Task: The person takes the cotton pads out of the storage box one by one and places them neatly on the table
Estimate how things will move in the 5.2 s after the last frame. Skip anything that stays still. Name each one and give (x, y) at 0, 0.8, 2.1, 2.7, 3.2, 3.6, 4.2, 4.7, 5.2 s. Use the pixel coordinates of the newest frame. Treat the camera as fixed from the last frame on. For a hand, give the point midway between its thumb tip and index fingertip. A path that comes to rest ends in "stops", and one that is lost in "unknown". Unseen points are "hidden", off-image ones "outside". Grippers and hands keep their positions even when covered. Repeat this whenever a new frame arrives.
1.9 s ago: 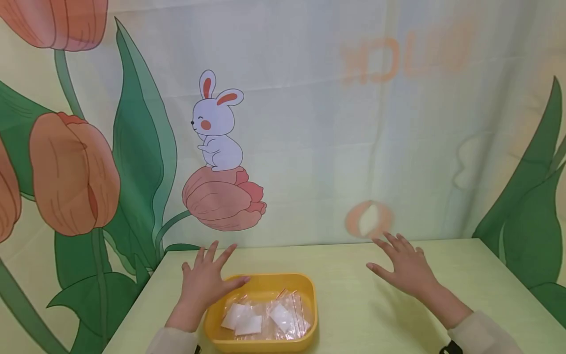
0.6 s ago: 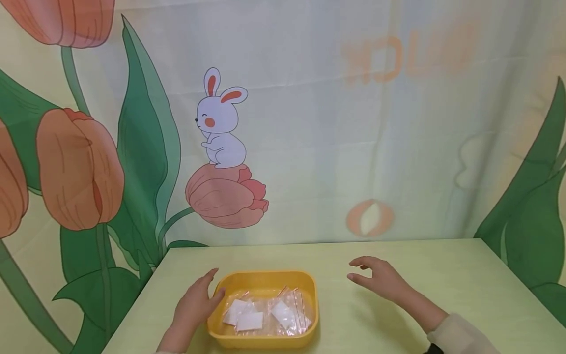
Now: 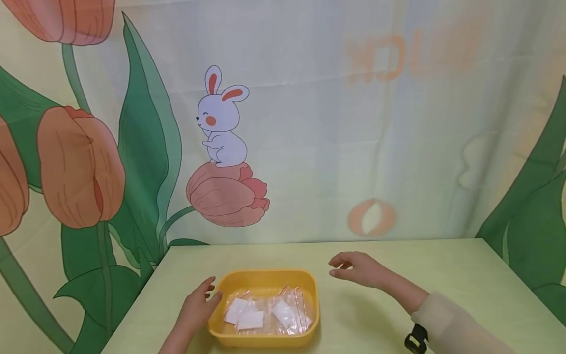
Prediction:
clear zip bag with white cotton pad: (265, 316) (265, 316) (265, 316) (265, 316) (265, 316) (266, 314) (265, 313) (269, 305) (275, 296)
right hand: (318, 259) (295, 255) (271, 263) (265, 278) (265, 278) (267, 283) (265, 283) (265, 274) (266, 263)

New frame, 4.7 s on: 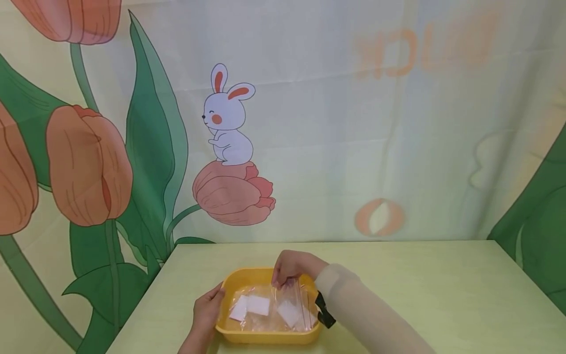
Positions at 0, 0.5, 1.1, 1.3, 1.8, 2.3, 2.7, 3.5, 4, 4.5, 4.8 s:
clear zip bag with white cotton pad: (274, 305) (281, 296) (284, 285) (290, 280) (304, 270) (322, 270) (340, 276) (368, 297) (379, 308) (385, 309) (388, 309)
right hand: (271, 274) (272, 262) (275, 251) (279, 247) (294, 241) (310, 239) (326, 246) (353, 264) (363, 274) (372, 276) (379, 278)

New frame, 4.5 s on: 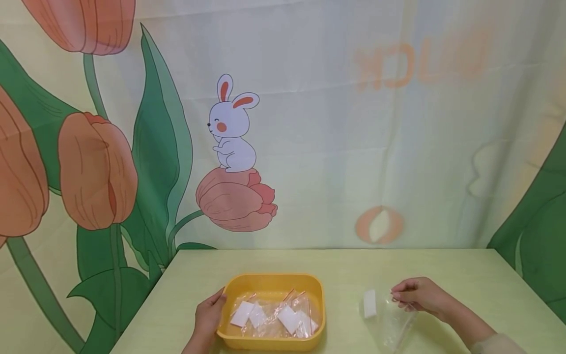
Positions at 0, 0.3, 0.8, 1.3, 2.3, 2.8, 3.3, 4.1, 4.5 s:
right hand: (373, 282) (380, 284) (385, 290) (385, 293) (386, 297) (386, 296) (385, 287) (357, 255) (334, 246)

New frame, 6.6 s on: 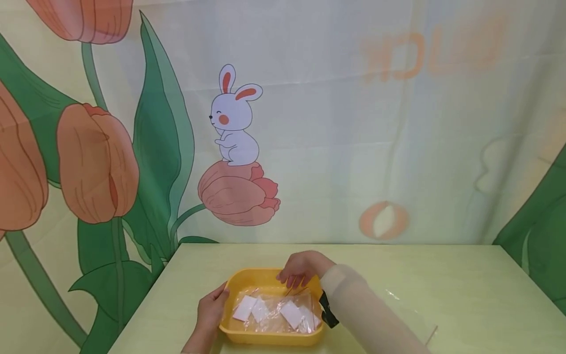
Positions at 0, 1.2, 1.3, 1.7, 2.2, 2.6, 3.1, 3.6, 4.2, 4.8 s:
clear zip bag with white cotton pad: (290, 314) (290, 315) (289, 315) (288, 317) (284, 314) (285, 308) (284, 297) (286, 284) (306, 273) (329, 269)
right hand: (275, 271) (277, 284) (277, 285) (278, 287) (275, 282) (275, 276) (275, 266) (278, 254) (299, 246) (321, 242)

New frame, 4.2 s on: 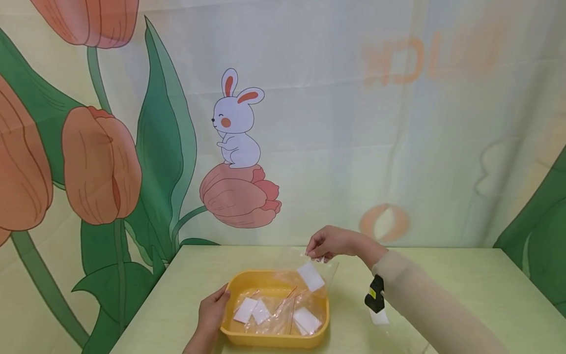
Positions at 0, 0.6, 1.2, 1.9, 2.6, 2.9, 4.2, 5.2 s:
clear zip bag with white cotton pad: (307, 275) (329, 272) (355, 277) (387, 293) (409, 310) (416, 315) (421, 321) (421, 322)
right hand: (300, 248) (322, 244) (345, 249) (373, 264) (397, 280) (403, 285) (412, 296) (408, 283)

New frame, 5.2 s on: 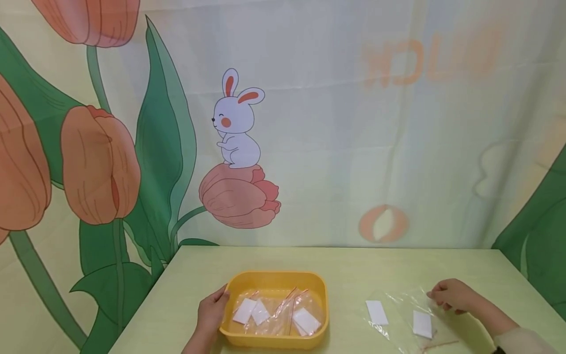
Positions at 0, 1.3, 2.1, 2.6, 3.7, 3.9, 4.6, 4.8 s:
right hand: (407, 283) (342, 250) (299, 253) (279, 260) (265, 276) (266, 279) (265, 284) (265, 284)

